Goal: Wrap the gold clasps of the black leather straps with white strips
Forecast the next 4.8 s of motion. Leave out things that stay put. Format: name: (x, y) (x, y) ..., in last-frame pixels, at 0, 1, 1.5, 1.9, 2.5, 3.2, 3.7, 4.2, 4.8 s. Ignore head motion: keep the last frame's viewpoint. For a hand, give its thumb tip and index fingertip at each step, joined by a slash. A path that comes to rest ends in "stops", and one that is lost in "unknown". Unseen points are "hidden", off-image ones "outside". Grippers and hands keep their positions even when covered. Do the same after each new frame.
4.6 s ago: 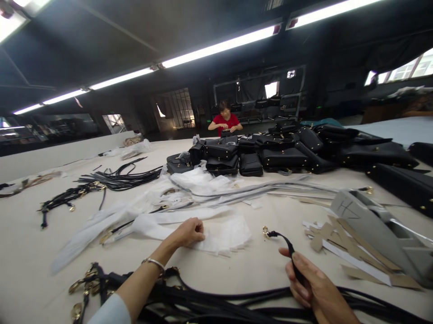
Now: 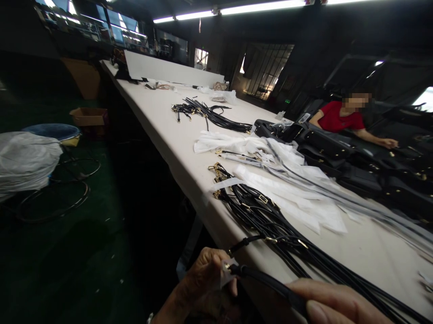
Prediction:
black leather strap with gold clasps: hidden (287, 320) outside outside (315, 309) (328, 318) outside (332, 320) outside
translucent white sleeve strip: (227, 274) (257, 323) (241, 298) outside outside (297, 306) (301, 317) (303, 314) (298, 319)
left hand: (218, 256)/(237, 279) (272, 308)/(256, 304) (300, 322)/outside outside (232, 278)/(227, 254) (304, 323)/(300, 313) outside outside/(304, 314) (310, 322)/outside

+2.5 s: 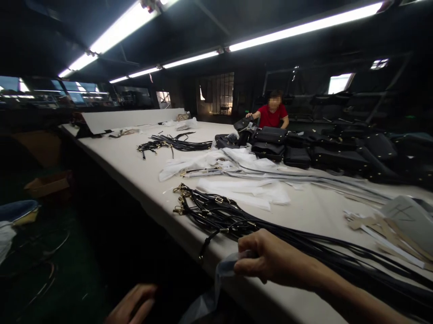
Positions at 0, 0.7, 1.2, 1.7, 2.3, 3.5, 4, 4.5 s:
black leather strap with gold clasps: (233, 264) (244, 266) (242, 275) (238, 264) (241, 278) hidden (260, 241) (203, 194)
translucent white sleeve strip: (218, 283) (228, 270) (230, 276) (227, 272) (230, 279) hidden hidden (138, 253)
left hand: (183, 274)/(186, 259) (228, 278)/(234, 275) (232, 280)/(229, 295) (219, 284)/(230, 273) (232, 276)/(239, 297) unknown
right hand: (238, 269)/(250, 270) (253, 263)/(262, 272) (250, 278)/(252, 281) (244, 266)/(250, 272) (249, 282)/(248, 286) (249, 287)/(250, 288) (343, 228)/(358, 231) (266, 64)/(282, 97)

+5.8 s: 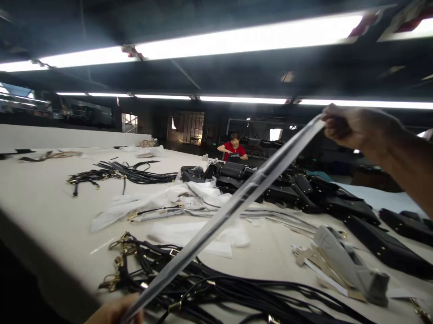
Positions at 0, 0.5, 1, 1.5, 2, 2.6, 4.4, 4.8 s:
black leather strap with gold clasps: hidden hidden hidden (201, 290) (250, 271) (244, 280) (267, 279) (247, 299)

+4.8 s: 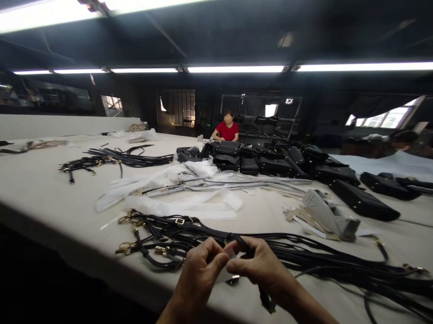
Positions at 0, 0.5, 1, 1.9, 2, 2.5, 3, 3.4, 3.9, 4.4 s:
black leather strap with gold clasps: (244, 247) (235, 249) (231, 231) (202, 266) (202, 271) (213, 259) (216, 247) (218, 259) (220, 265) (220, 263)
translucent white sleeve strip: (227, 268) (215, 266) (174, 296) (174, 297) (174, 298) (178, 291) (190, 271) (185, 302) (199, 293) (208, 275)
left hand: (227, 251)/(216, 265) (212, 262)/(201, 273) (179, 255)/(197, 279) unknown
right hand: (227, 267)/(226, 259) (216, 259)/(226, 269) (232, 232)/(224, 251) (202, 266)/(200, 295) (202, 270)/(203, 300) (226, 256)/(237, 266) (225, 246)/(236, 254) (229, 249)/(232, 255) (224, 262)/(224, 267) (233, 265)/(231, 268)

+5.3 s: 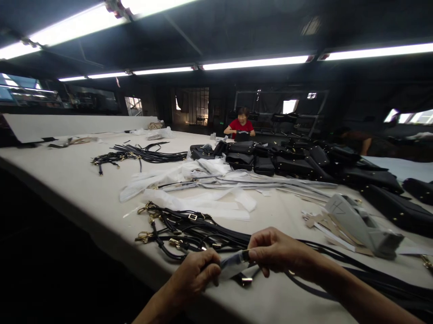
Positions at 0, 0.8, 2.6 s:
black leather strap with gold clasps: (244, 257) (238, 272) (19, 165)
translucent white sleeve strip: (229, 268) (227, 278) outside
left hand: (224, 265)/(219, 275) (235, 268)/(229, 282) outside
right hand: (247, 256)/(253, 264) (247, 275)/(246, 285) (111, 17)/(156, 46)

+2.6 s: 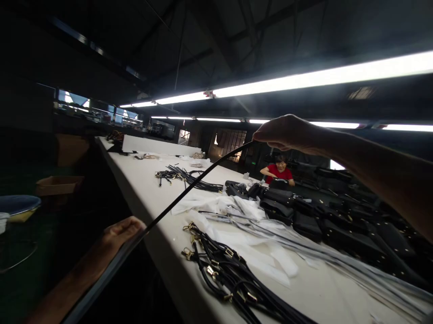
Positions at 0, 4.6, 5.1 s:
black leather strap with gold clasps: hidden outside (289, 310)
right hand: (253, 138)/(263, 145) outside outside

